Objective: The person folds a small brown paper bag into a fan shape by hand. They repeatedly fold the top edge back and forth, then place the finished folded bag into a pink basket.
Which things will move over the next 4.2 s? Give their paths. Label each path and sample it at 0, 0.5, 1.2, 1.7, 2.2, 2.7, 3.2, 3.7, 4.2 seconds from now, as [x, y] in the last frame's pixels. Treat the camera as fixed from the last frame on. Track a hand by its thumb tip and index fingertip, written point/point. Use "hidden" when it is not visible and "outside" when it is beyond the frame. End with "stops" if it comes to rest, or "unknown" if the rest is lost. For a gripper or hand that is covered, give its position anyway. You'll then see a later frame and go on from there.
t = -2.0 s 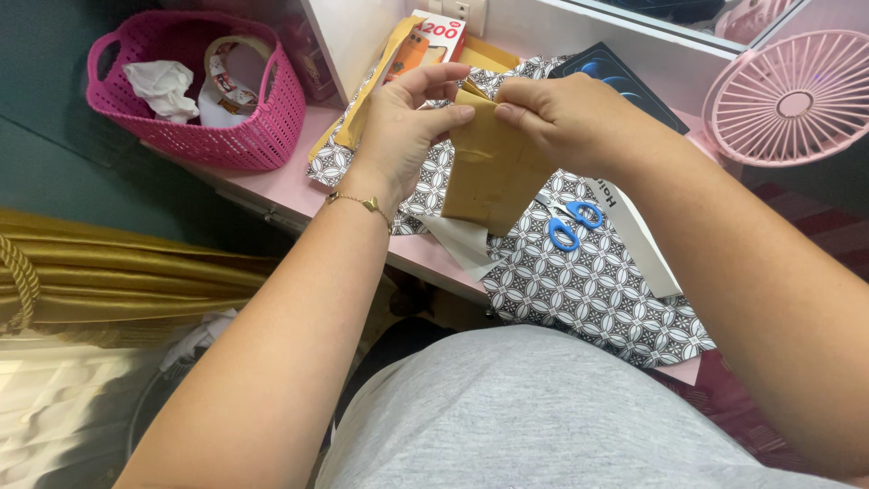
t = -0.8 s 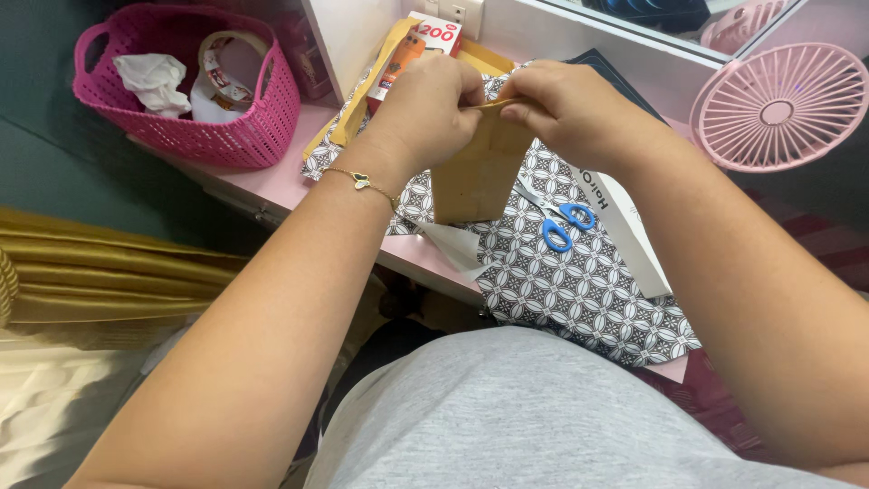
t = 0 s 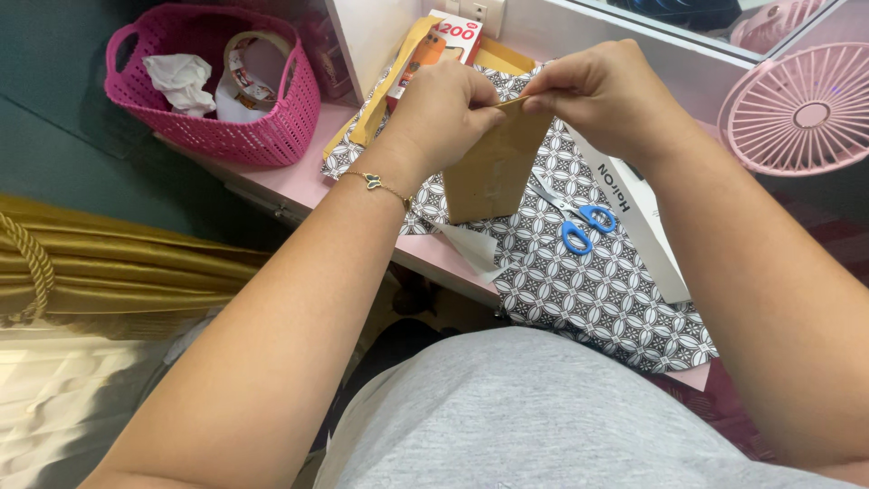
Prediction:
brown paper bag: [493, 164] [506, 166] [525, 187] [526, 189] [526, 186] [524, 191] [522, 189] [518, 187] [516, 183]
left hand: [500, 117]/[489, 111] [513, 119]/[502, 117] [509, 110]/[520, 100] [500, 107]/[517, 105] [520, 125]/[528, 98] [504, 128]/[518, 116] [512, 122]/[517, 116] [499, 126]/[508, 113] [501, 119]/[508, 104]
right hand: [530, 108]/[526, 95] [530, 123]/[528, 114] [550, 127]/[547, 123] [554, 127]/[549, 125] [553, 127]/[547, 122] [554, 134]/[546, 125] [559, 132]/[548, 117] [580, 128]/[556, 121] [568, 130]/[553, 115]

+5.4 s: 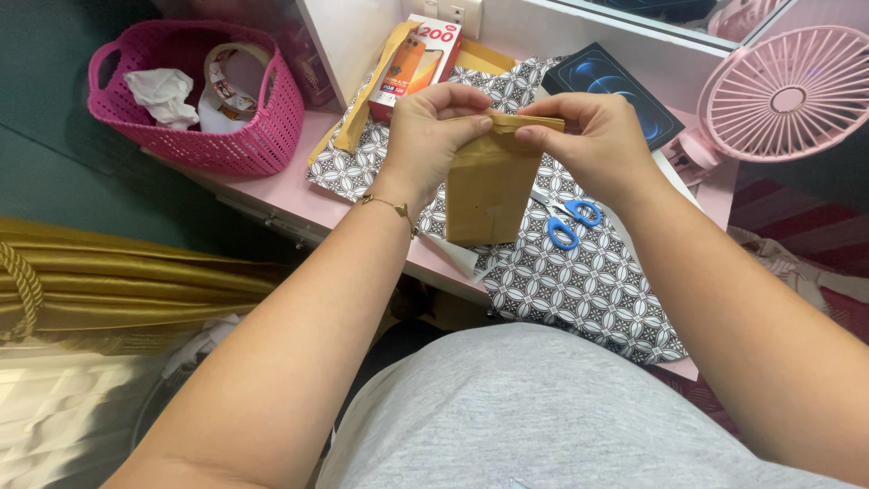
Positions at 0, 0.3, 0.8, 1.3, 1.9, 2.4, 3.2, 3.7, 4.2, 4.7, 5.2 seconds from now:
left hand: [489, 120]/[489, 103] [487, 126]/[490, 102] [472, 115]/[479, 93] [483, 117]/[490, 115] [471, 115]/[480, 106] [469, 109]/[473, 100] [477, 142]/[479, 117] [464, 126]/[474, 115] [485, 133]/[493, 123] [503, 128]/[505, 122] [499, 130]/[517, 118]
right hand: [525, 138]/[524, 119] [528, 130]/[524, 118] [516, 129]/[513, 116] [514, 126]/[511, 119] [529, 124]/[542, 116] [479, 135]/[473, 92] [478, 144]/[482, 138] [504, 142]/[504, 125] [496, 147]/[497, 107] [520, 135]/[522, 109] [527, 131]/[524, 104]

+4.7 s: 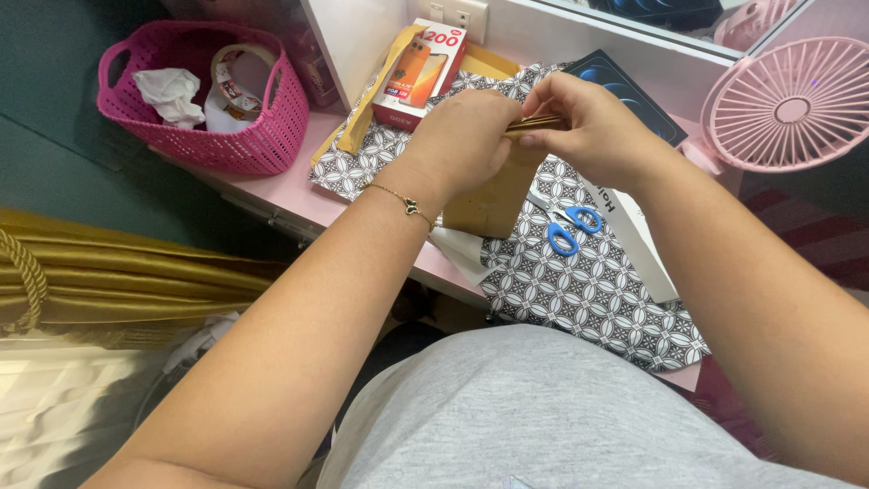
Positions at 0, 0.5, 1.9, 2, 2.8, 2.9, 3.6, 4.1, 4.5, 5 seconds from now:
brown paper bag: [494, 187] [492, 183] [493, 183] [492, 183] [490, 184] [490, 185] [494, 184] [487, 185] [481, 196] [477, 197]
left hand: [505, 133]/[508, 127] [502, 135]/[520, 123] [505, 141]/[500, 130] [501, 141]/[496, 127] [484, 148]/[481, 136] [484, 150]/[482, 137] [491, 145]/[485, 141] [479, 145]/[482, 136] [480, 157]/[482, 148] [481, 160]/[477, 152]
right hand: [522, 139]/[525, 114] [529, 136]/[526, 109] [544, 133]/[541, 125] [536, 137]/[534, 126] [496, 148]/[501, 141] [496, 145]/[500, 141] [499, 137]/[505, 140] [511, 145]/[506, 138] [494, 161]/[494, 143] [501, 160]/[499, 140]

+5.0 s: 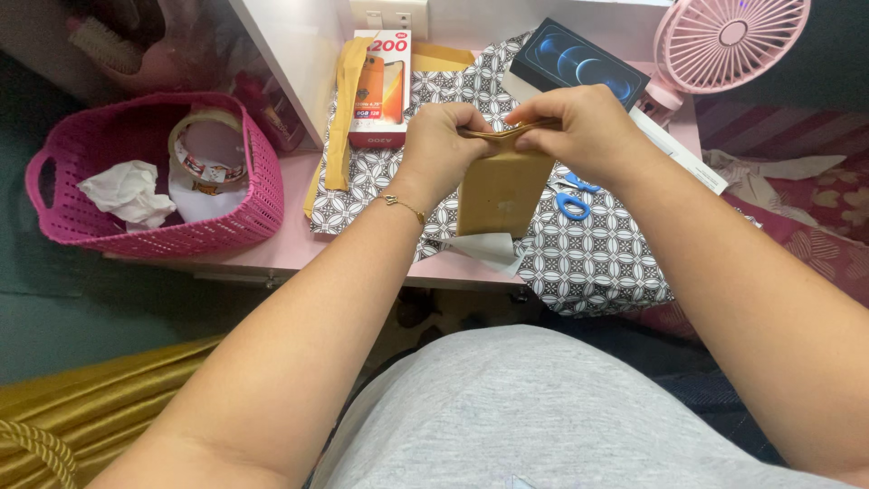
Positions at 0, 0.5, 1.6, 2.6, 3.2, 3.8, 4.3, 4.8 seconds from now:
brown paper bag: [502, 183] [515, 177] [532, 191] [538, 186] [548, 194] [533, 196] [528, 199] [532, 203]
left hand: [494, 146]/[488, 140] [506, 139]/[508, 129] [495, 139]/[495, 126] [508, 168]/[497, 123] [512, 148]/[524, 139] [512, 144]/[509, 128] [511, 145]/[499, 122] [507, 145]/[500, 135]
right hand: [520, 141]/[511, 121] [545, 130]/[536, 115] [540, 128]/[530, 120] [535, 132]/[526, 111] [527, 129]/[525, 119] [534, 136]/[530, 128] [538, 135]/[534, 128] [547, 137]/[541, 126]

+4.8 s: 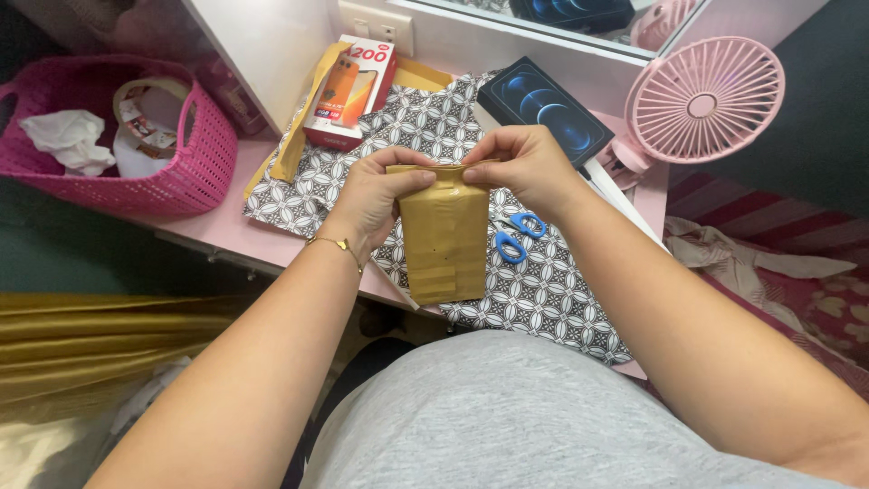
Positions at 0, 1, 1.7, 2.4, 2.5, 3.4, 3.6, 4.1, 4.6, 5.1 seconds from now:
brown paper bag: [445, 235] [445, 231] [447, 232] [448, 238] [448, 240] [447, 228] [445, 226] [445, 229] [431, 240] [331, 304]
left hand: [430, 173]/[426, 163] [415, 174]/[423, 148] [404, 175]/[429, 160] [425, 172]/[428, 164] [426, 173]/[428, 164] [436, 163]/[448, 153] [437, 163]/[445, 157] [437, 159]/[445, 157] [414, 168]/[429, 161] [324, 214]/[329, 201]
right hand: [469, 174]/[467, 163] [449, 173]/[438, 156] [445, 176]/[445, 176] [447, 185]/[444, 179] [449, 187]/[442, 177] [461, 168]/[454, 152] [470, 169]/[461, 153] [470, 168]/[464, 154] [443, 186]/[435, 166] [336, 229]/[336, 213]

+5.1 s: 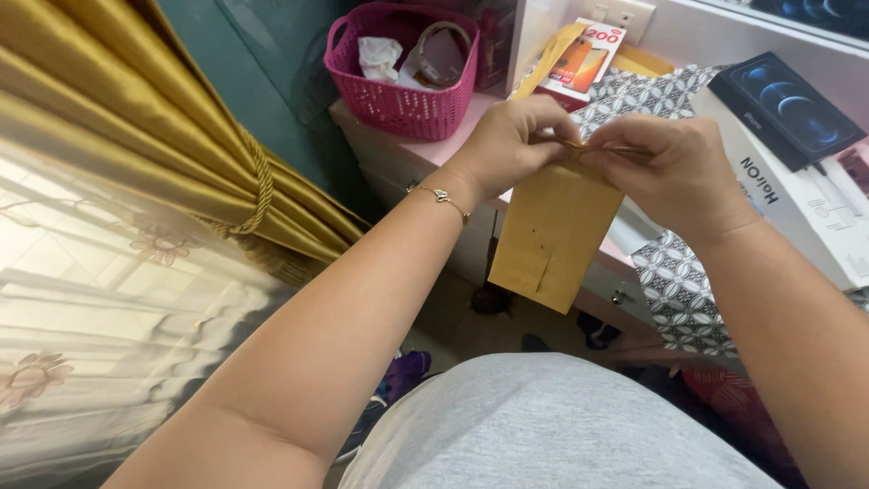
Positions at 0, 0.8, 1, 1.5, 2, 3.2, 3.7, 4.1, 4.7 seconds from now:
brown paper bag: [554, 228] [470, 278] [465, 306] [451, 317] [416, 314] [427, 315] [511, 290] [643, 233] [678, 178]
left hand: [571, 148]/[584, 135] [448, 182]/[460, 179] [436, 205]/[449, 210] [430, 220]/[444, 219] [378, 222]/[392, 220] [411, 209]/[421, 216] [504, 193]/[513, 192] [662, 143]/[670, 139] [702, 138]/[713, 128]
right hand: [590, 159]/[595, 145] [484, 191]/[484, 180] [473, 217]/[471, 207] [450, 231]/[445, 217] [397, 233]/[377, 220] [445, 233]/[415, 222] [572, 205]/[557, 189] [726, 172]/[726, 164] [738, 155]/[739, 142]

